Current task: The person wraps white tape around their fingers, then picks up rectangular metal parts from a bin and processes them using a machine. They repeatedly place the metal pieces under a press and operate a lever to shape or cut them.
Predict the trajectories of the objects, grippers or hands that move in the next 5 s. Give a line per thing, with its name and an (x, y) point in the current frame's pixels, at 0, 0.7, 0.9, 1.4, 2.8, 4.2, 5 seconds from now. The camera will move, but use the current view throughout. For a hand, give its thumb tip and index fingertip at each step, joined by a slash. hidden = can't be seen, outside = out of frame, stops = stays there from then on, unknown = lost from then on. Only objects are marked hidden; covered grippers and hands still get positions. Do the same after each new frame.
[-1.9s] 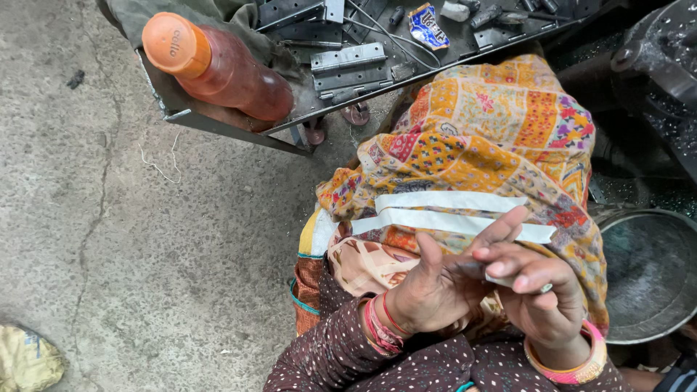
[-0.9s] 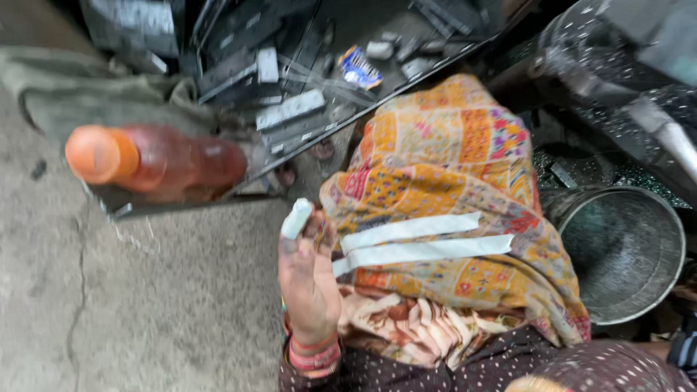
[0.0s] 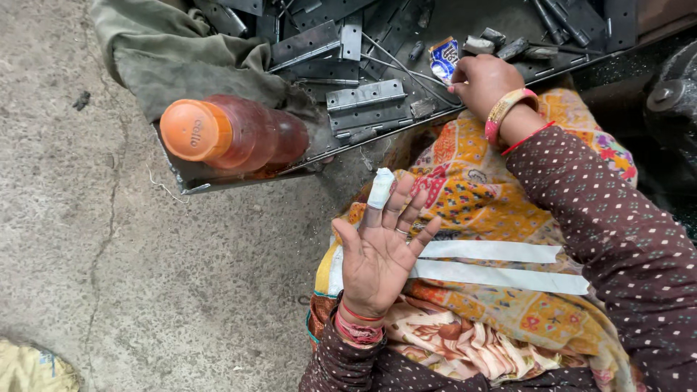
small blue and white wrapper: (444, 60) (513, 240) (537, 275) (588, 382) outside outside outside
left hand: (336, 220)/(388, 176) (469, 274)/(436, 206) (496, 274)/(475, 222) outside (535, 365)/(578, 385) outside outside
right hand: (452, 89)/(460, 84) (546, 217)/(548, 204) (571, 255)/(567, 229) (586, 337)/(561, 287) outside outside outside

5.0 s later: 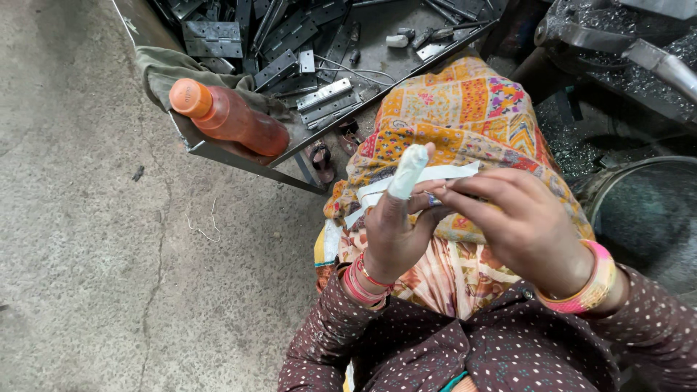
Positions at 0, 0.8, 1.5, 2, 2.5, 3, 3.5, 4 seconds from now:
small blue and white wrapper: (435, 200) (449, 229) (456, 226) (458, 225) (465, 224) (436, 209) (355, 179) (343, 215)
white tape strip: (433, 173) (433, 173) (433, 173) (433, 173) (433, 173) (433, 173) (433, 173) (356, 190)
left hand: (446, 207)/(410, 156) (453, 243)/(421, 163) (467, 228)/(442, 197) (461, 223)/(437, 204) (454, 247)/(462, 244) (449, 222)/(418, 170) (358, 186)/(310, 155) (347, 218)/(329, 189)
right hand: (473, 219)/(451, 185) (471, 228)/(466, 214) (476, 221)/(478, 205) (476, 224)/(466, 220) (479, 235)/(475, 231) (466, 211)/(455, 203) (446, 167)/(433, 128) (386, 192)/(377, 182)

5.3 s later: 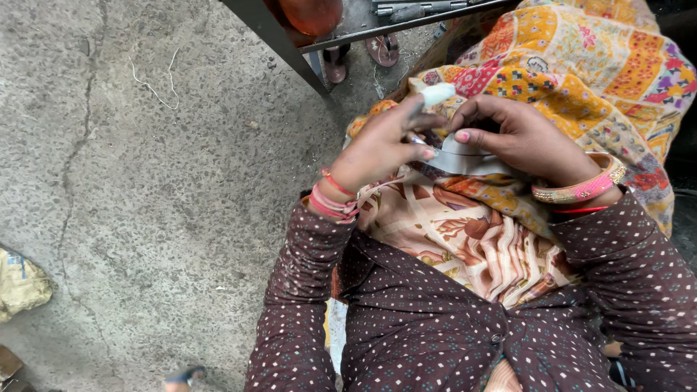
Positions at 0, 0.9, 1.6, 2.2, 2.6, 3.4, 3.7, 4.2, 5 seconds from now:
small blue and white wrapper: (420, 143) (434, 166) (426, 163) (463, 127) outside hidden hidden hidden outside
white tape strip: (462, 146) (461, 160) outside outside outside outside outside outside outside
left hand: (433, 153)/(440, 94) (431, 160)/(448, 118) (422, 154)/(433, 118) (459, 136)/(460, 78) (637, 339)/outside outside (695, 264)/outside (679, 256)/outside (651, 251)/(672, 333)
right hand: (457, 137)/(452, 133) (464, 163)/(452, 148) outside unknown

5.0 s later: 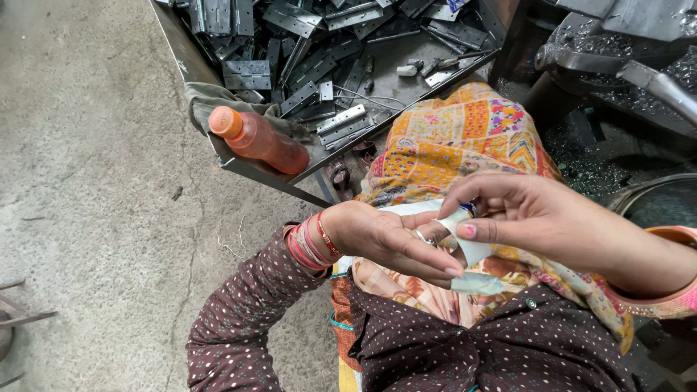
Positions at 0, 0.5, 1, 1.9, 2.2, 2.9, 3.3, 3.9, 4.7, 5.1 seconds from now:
small blue and white wrapper: (466, 208) (471, 208) (481, 216) (475, 225) (481, 250) hidden hidden (472, 253) (483, 254) (489, 254)
white tape strip: (468, 240) (474, 249) (503, 272) (459, 228) (449, 232) (453, 243) (451, 220) (447, 224) (491, 232) (488, 310)
left hand: (434, 212)/(464, 258) (433, 218)/(476, 265) (435, 252)/(482, 307) (458, 240)/(466, 245) (460, 283)/(485, 323) (461, 277)/(486, 321) (450, 312)/(471, 308) (462, 297)/(473, 284) (446, 249)/(472, 235) (463, 272)/(410, 181)
right hand: (461, 230)/(440, 221) (465, 234)/(447, 221) (464, 245)/(447, 223) (482, 218)/(485, 196) (474, 226)/(457, 239) (479, 281)/(462, 255) (476, 245)/(465, 244) (475, 266)/(464, 233) (492, 278)/(504, 229) (500, 301)/(492, 296)

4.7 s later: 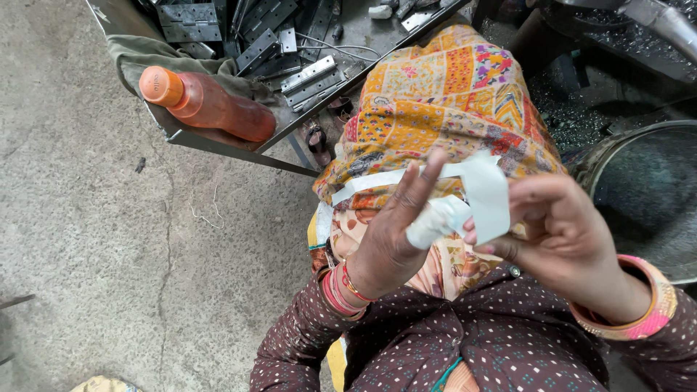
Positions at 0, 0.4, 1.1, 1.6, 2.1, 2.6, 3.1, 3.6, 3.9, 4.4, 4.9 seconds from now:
small blue and white wrapper: (479, 224) (487, 226) hidden hidden (472, 203) hidden hidden hidden hidden hidden hidden
white tape strip: (487, 198) (484, 284) (470, 239) (462, 210) (457, 198) (498, 206) (467, 242) (453, 199) (468, 203) (454, 211) (448, 212)
left hand: (437, 217)/(467, 204) (457, 245)/(396, 147) (465, 234)/(486, 210) (447, 226)/(466, 214) (449, 215)/(444, 194) (451, 225)/(422, 185) (443, 220)/(396, 142) (445, 218)/(399, 146) (445, 236)/(454, 215) (450, 222)/(404, 175) (450, 224)/(403, 167)
right hand: (487, 248)/(502, 195) (495, 270)/(486, 266) (481, 221)/(484, 202) (474, 229)/(475, 199) (479, 179)/(453, 202) (483, 223)/(470, 206) (480, 228)/(463, 218) (515, 205)/(500, 181) (503, 216)/(466, 218) (478, 229)/(471, 208) (471, 223)/(471, 215)

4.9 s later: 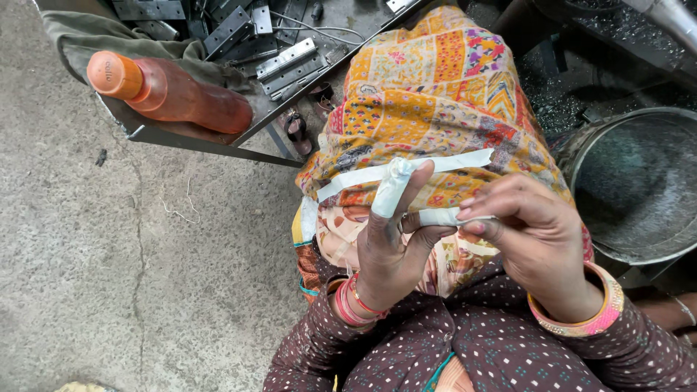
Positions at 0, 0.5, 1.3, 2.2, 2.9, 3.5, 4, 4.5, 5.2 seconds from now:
white tape strip: (446, 217) (442, 223) (441, 224) (442, 230) (473, 235) (462, 207) (454, 188) (441, 179) (339, 123)
left hand: (447, 228)/(401, 172) (432, 228)/(397, 150) (440, 236)/(385, 184) (434, 244)/(388, 175) (444, 232)/(414, 177) (433, 250)/(406, 177) (435, 245)/(412, 170) (455, 254)/(431, 186) (291, 159)/(314, 121)
right hand: (469, 227)/(470, 219) (481, 240)/(472, 209) (500, 213)/(451, 198) (453, 239)/(448, 199) (491, 245)/(458, 242) (482, 177)/(462, 204) (475, 170)/(461, 190) (458, 164)/(429, 176) unknown

